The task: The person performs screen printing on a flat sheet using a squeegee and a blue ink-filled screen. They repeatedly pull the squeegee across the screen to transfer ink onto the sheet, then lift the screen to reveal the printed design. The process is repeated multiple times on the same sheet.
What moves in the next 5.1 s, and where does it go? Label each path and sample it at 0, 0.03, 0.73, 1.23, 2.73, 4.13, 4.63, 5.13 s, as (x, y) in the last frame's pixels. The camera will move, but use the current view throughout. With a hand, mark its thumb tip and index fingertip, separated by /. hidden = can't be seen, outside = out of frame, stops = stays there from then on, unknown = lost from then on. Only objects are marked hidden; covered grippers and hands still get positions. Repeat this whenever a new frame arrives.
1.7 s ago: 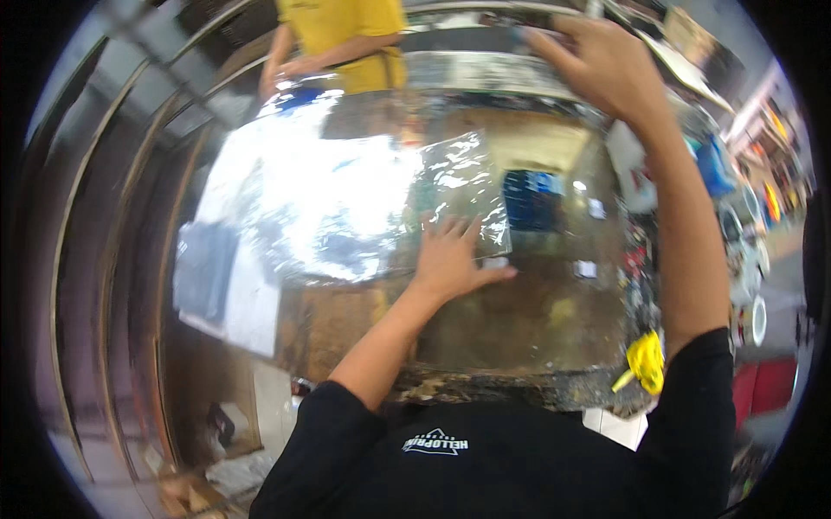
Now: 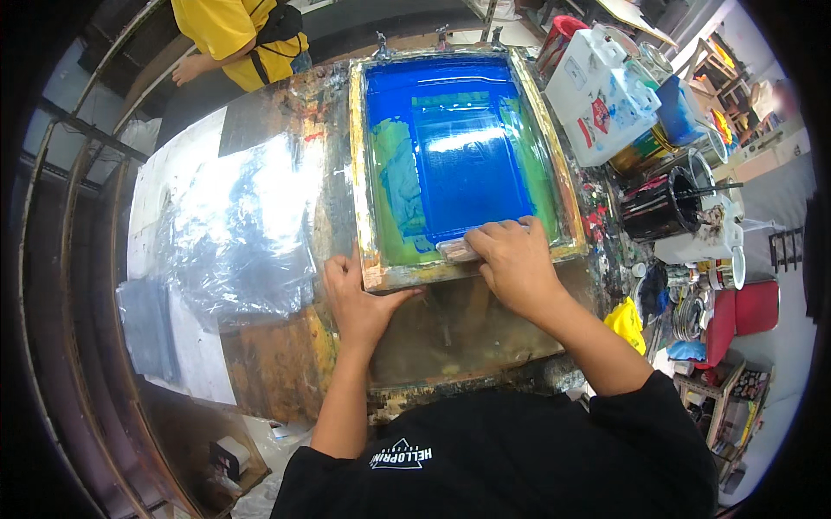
wooden screen printing frame with blue ink: (461, 166) (459, 162) (460, 163) (460, 162) (450, 62) (447, 32) (427, 32) (432, 28)
small squeegee: (470, 247) (468, 241) (441, 108) (442, 85) (494, 2) outside stops
clear plastic sheet: hidden hidden hidden hidden (486, 179) (413, 178) (307, 218) (310, 217)
left hand: (415, 288)/(362, 250) (415, 288)/(360, 243) (414, 290)/(364, 251) (412, 294)/(346, 249) (344, 170)/(293, 146) (336, 203)/(327, 191) (234, 216)/(226, 208) (245, 204)/(240, 162)
right hand: (487, 256)/(478, 243) (486, 253)/(477, 240) (456, 110)/(441, 96) (462, 90)/(441, 73) outside outside outside outside

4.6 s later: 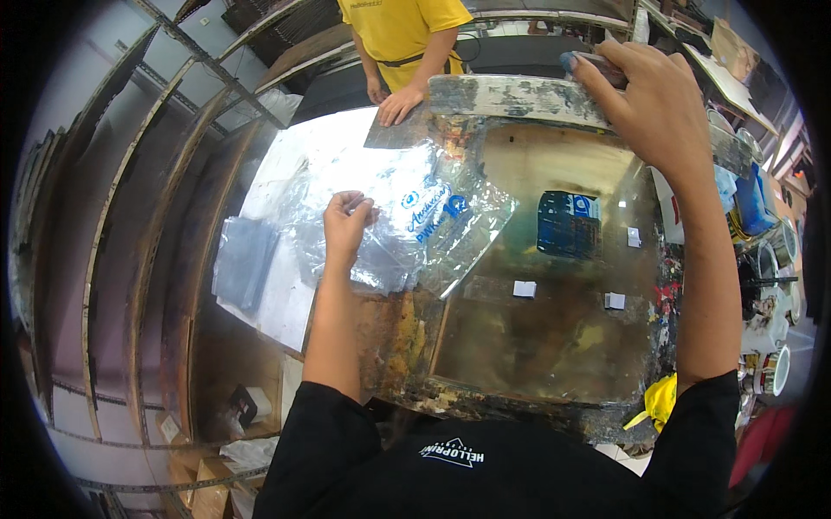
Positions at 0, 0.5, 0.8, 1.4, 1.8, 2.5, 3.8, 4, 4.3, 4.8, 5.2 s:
wooden screen printing frame with blue ink: (558, 104) (562, 102) (557, 103) (555, 104) (549, 105) (537, 96) (563, 99) (569, 106) stops
clear plastic sheet: (435, 221) (439, 219) (361, 85) stops
clear plastic sheet: hidden hidden hidden hidden hidden (347, 225) (545, 222) (551, 226) (550, 209) (540, 213) (537, 207)
left hand: (367, 201)/(361, 193) (382, 194)/(387, 159) (380, 186)/(379, 137) (346, 160)/(344, 98) (326, 169)/(329, 110) (372, 224)/(362, 202) (501, 229)/(476, 224) (502, 233)/(481, 226) (477, 218)/(471, 218) (447, 218)/(442, 214) (504, 213)/(497, 210)
right hand: (582, 67)/(606, 61) (580, 67)/(620, 76) (579, 66)/(620, 78) (583, 71)/(610, 67) (590, 69)/(617, 72) (597, 64)/(624, 70) (579, 66)/(617, 74) (575, 68)/(613, 79) (573, 77)/(607, 76) (571, 71)/(605, 70) (572, 68)/(604, 65)

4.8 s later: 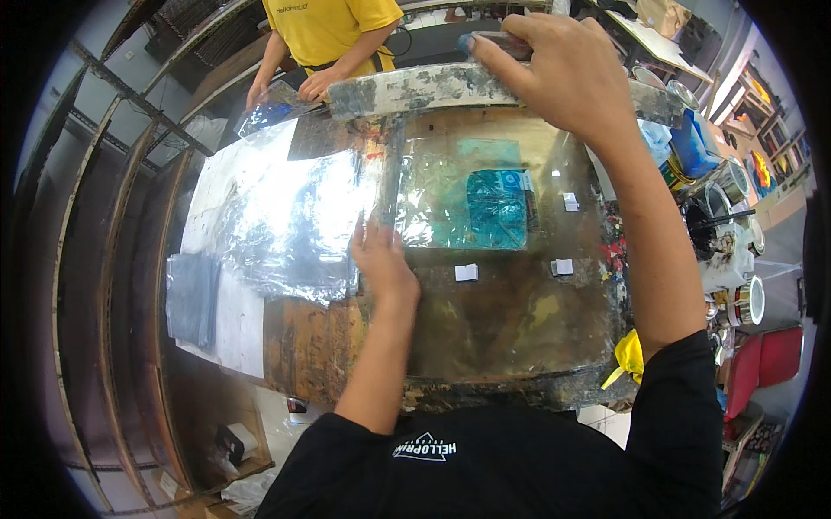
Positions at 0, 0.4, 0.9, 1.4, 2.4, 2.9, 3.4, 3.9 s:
wooden screen printing frame with blue ink: (480, 88) (480, 86) (484, 84) (499, 83) (490, 77) (506, 151) (498, 187) (495, 187)
small squeegee: (506, 45) (506, 44) (502, 41) (497, 31) (507, 113) (509, 151) (508, 196) (485, 148)
clear plastic sheet: (462, 195) (464, 189) (465, 189) (497, 186) (503, 205) (506, 239) hidden hidden
left hand: (377, 217)/(373, 214) (435, 202)/(427, 200) (365, 190)/(345, 171) (489, 215)/(470, 176) (560, 302)/(547, 248) (418, 207)/(393, 174) (449, 299)/(397, 250) (451, 302)/(399, 249)
right hand: (475, 48)/(513, 41) (476, 44)/(512, 36) (480, 43)/(525, 50) (474, 35)/(525, 45) (470, 26)/(522, 39) (494, 160)/(514, 113) (527, 205)/(513, 191) (494, 157)/(488, 147)

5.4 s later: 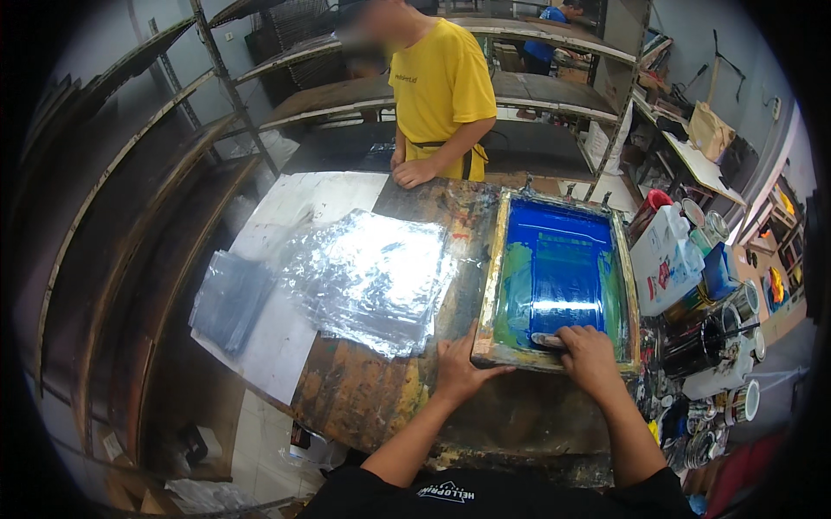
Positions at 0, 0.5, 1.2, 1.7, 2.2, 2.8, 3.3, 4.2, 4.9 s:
wooden screen printing frame with blue ink: (558, 279) (564, 278) (562, 279) (558, 281) (558, 291) (556, 293) (563, 292) (564, 287) (600, 253)
small squeegee: (554, 341) (549, 337) (549, 337) (557, 343) (547, 353) (547, 279) (564, 228) (555, 300) (598, 219)
left hand: (512, 372)/(474, 318) (508, 368)/(471, 317) (509, 367)/(471, 317) (503, 369)/(472, 325) (494, 376)/(474, 340) (493, 380)/(473, 344) (498, 377)/(464, 323) (498, 369)/(463, 321) (512, 270)/(480, 240)
right hand: (565, 356)/(563, 340) (558, 351)/(560, 337) (559, 351)/(559, 338) (561, 356)/(559, 341) (558, 363)/(552, 353) (556, 289)/(553, 281) (574, 238)/(565, 218) (563, 315)/(563, 297) (584, 228)/(605, 225)

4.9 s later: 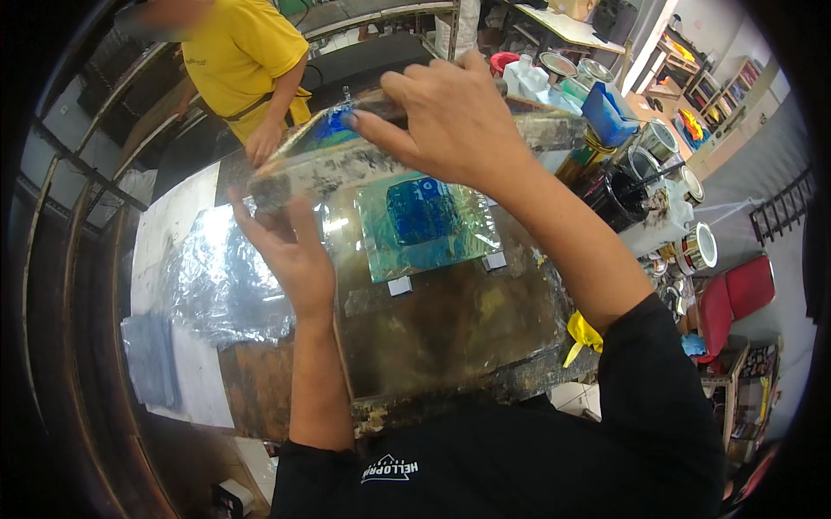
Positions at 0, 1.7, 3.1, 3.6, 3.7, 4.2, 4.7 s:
wooden screen printing frame with blue ink: (415, 143) (347, 103) (378, 95) (342, 105) (339, 106) (339, 103) (373, 89)
small squeegee: (387, 106) (385, 45) (371, 51) (382, 53) (386, 46) (387, 41) (375, 45)
clear plastic sheet: hidden (249, 286) (384, 235) (388, 234) (389, 231) (398, 232) (398, 232)
left hand: (321, 208)/(283, 191) (286, 302)/(260, 280) (349, 260)/(323, 243) (344, 269)/(343, 264) (347, 261)/(344, 254) (294, 227)/(301, 230) (268, 209)/(276, 212)
right hand: (367, 125)/(406, 109) (357, 59)/(403, 46) (339, 59)/(402, 54) (353, 60)/(389, 38) (356, 58)/(396, 40) (359, 51)/(398, 34) (346, 55)/(388, 38)

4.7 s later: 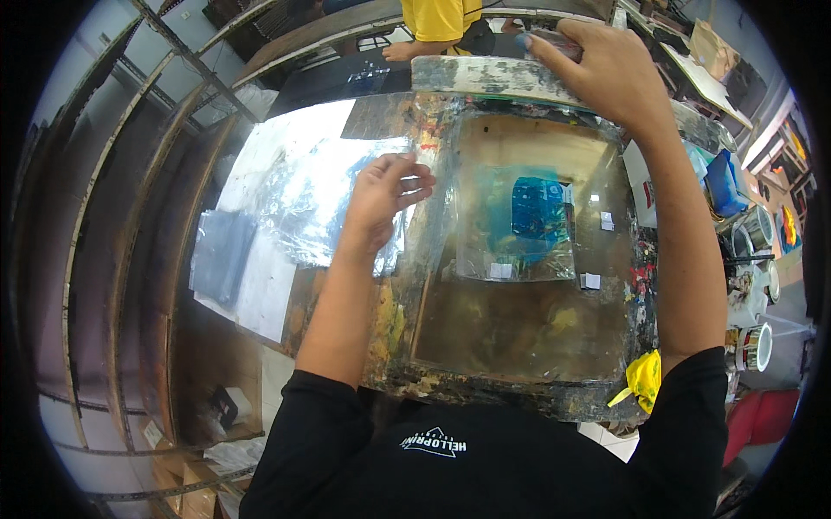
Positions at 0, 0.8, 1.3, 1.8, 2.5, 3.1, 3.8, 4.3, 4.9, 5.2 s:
wooden screen printing frame with blue ink: (545, 83) (545, 81) (515, 76) (516, 77) (515, 88) (569, 101) (566, 104) (544, 196) stops
small squeegee: (556, 45) (544, 41) (555, 39) (564, 42) (571, 56) (546, 40) (546, 46) (535, 254) (536, 132) (535, 155)
clear plastic sheet: (514, 223) (365, 155) (313, 170) (339, 194) (373, 208) (542, 206) (553, 213) hidden hidden hidden
left hand: (409, 155)/(413, 161) (219, 105)/(244, 97) (237, 104)/(245, 99) (254, 149)/(270, 151) (413, 220)/(407, 204) (559, 302)/(557, 234) (529, 233)/(496, 182) (482, 285)/(444, 241) (483, 297)/(440, 241) (478, 296)/(441, 242)
right hand: (532, 44)/(566, 43) (528, 42)/(556, 36) (537, 33)/(570, 28) (545, 42)/(578, 42) (547, 54)/(579, 53) (523, 44)/(577, 70) (523, 53)/(571, 65) (556, 260)/(543, 245) (548, 139)/(539, 128) (545, 165)/(541, 154)

